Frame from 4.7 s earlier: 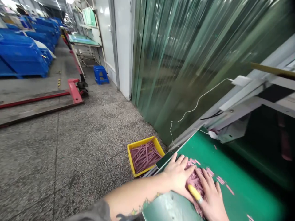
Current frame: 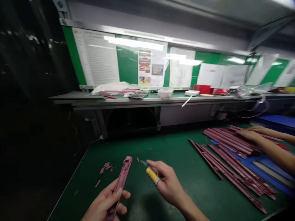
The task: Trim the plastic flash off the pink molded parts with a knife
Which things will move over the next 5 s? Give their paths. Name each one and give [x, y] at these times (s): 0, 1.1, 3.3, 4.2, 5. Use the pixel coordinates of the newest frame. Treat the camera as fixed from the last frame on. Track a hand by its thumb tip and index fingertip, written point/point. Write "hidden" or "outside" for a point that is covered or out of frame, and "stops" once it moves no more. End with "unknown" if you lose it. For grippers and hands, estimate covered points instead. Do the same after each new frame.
small metal trimming knife: [147, 165] [139, 174] [138, 163] [130, 162] [132, 147]
long pink molded part: [119, 187] [118, 193] [120, 190] [117, 199] [118, 192]
left hand: [125, 188]/[120, 178] [123, 195]/[124, 178] [126, 197]/[125, 177] [123, 168]/[127, 164] [127, 163]/[127, 156]
right hand: [150, 175]/[145, 164] [144, 178]/[140, 174] [140, 170]/[135, 165] [129, 167]/[136, 169] [127, 157]/[135, 153]

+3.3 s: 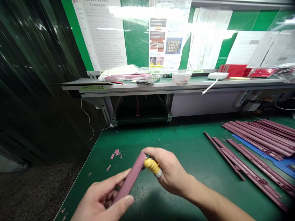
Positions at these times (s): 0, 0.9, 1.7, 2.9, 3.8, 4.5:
small metal trimming knife: [147, 158] [139, 153] [141, 138] [145, 144] [144, 167] [136, 181]
long pink molded part: [128, 184] [126, 189] [126, 182] [124, 182] [115, 173] [109, 169]
left hand: [134, 193]/[133, 170] [132, 160]/[136, 155] [135, 154]/[136, 147] [133, 148]/[134, 141] [109, 136]/[118, 131] [100, 178]/[115, 149]
right hand: [149, 165]/[144, 158] [138, 159]/[146, 161] [136, 148]/[144, 144] [140, 154]/[143, 147] [146, 171]/[141, 162] [144, 186]/[137, 179]

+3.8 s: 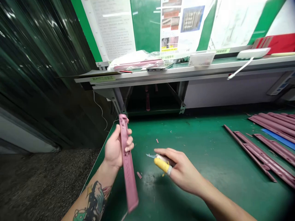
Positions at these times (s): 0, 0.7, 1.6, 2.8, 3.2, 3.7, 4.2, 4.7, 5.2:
small metal trimming knife: [156, 157] [148, 170] [157, 174] [162, 156] [156, 165] [157, 166] [157, 163] [156, 158] [156, 164]
long pink molded part: [128, 161] [118, 158] [92, 142] [123, 147] [123, 140] [112, 161] [110, 184] [132, 173] [107, 177]
left hand: [120, 126]/[128, 121] [112, 168]/[126, 138] [63, 134]/[85, 115] [134, 158]/[146, 154] [135, 162]/[148, 157] [133, 168]/[145, 156] [139, 177]/[148, 159] [144, 172]/[146, 154] [137, 169]/[144, 153]
right hand: [159, 161]/[153, 153] [156, 175]/[149, 168] [141, 192]/[143, 174] [168, 161]/[160, 162] [151, 164]/[159, 168] [158, 162]/[161, 170] [158, 159]/[160, 166] [155, 156]/[158, 161] [154, 164]/[160, 164]

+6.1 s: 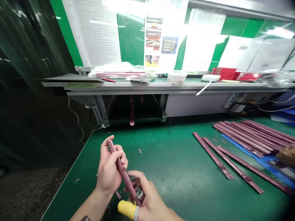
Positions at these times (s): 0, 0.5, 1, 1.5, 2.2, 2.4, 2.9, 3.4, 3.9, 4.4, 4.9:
small metal trimming knife: [138, 193] [137, 143] [137, 120] [161, 165] [149, 169] [160, 176] [140, 181] [139, 173] [146, 155] [137, 147] outside
long pink molded part: [124, 172] [203, 153] [211, 158] stops
long pink molded part: [132, 115] [132, 115] [136, 130] [130, 166] [108, 179] [107, 191] [109, 190] [88, 181] [110, 180] [122, 186] [112, 184]
left hand: [121, 148]/[116, 138] [98, 173]/[98, 173] [105, 174]/[107, 176] [143, 162]/[140, 165] [109, 181]/[120, 172] [110, 192]/[126, 182] [111, 195]/[121, 178] [95, 178]/[101, 172] [113, 162]/[116, 156] [127, 166]/[130, 163] [119, 146]/[123, 142]
right hand: [123, 213]/[129, 174] [196, 156]/[192, 147] [128, 120]/[128, 122] [144, 171]/[144, 162] [154, 168]/[150, 174] [146, 178]/[138, 165] [142, 185]/[133, 173] [141, 178]/[132, 167] [147, 164]/[140, 151] [132, 154]/[141, 154] outside/[127, 217]

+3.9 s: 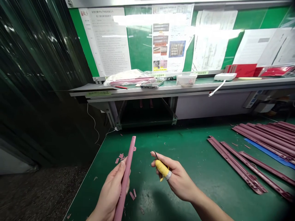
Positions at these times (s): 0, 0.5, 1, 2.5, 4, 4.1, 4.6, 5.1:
small metal trimming knife: [158, 157] [148, 149] [129, 220] [163, 129] [143, 190] [143, 189] [147, 169] [153, 151]
long pink molded part: [126, 178] [137, 184] [129, 181] [134, 181] [121, 169] [122, 168] [123, 179] [143, 180]
left hand: [127, 163]/[129, 158] [139, 167]/[142, 165] [131, 148]/[135, 145] [141, 161]/[142, 153] [128, 135]/[130, 131] [129, 135]/[131, 131] [133, 145]/[135, 138] [140, 170]/[145, 162]
right hand: [159, 166]/[152, 153] [144, 156]/[152, 156] outside/[140, 219] [164, 139]/[159, 135] [140, 215]/[138, 196] [139, 214]/[138, 195] [150, 177]/[143, 178] [150, 157]/[152, 166]

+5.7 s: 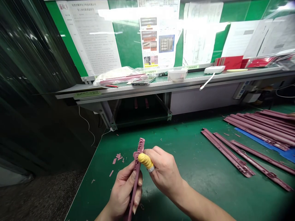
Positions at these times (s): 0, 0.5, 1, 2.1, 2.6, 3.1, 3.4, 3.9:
small metal trimming knife: hidden hidden [134, 198] [136, 182] [142, 180] [147, 189] [157, 169] [145, 180]
long pink molded part: [136, 179] [125, 179] [97, 168] hidden [75, 161] [103, 160] [113, 176] [105, 160]
left hand: [135, 170]/[141, 163] [123, 156]/[129, 147] [100, 182]/[108, 159] unknown
right hand: [143, 158]/[142, 162] [152, 158]/[143, 150] [147, 202]/[137, 203] [149, 183]/[140, 182] [135, 187]/[138, 192] [132, 196]/[131, 191] [145, 178]/[146, 176] [138, 187]/[147, 181]

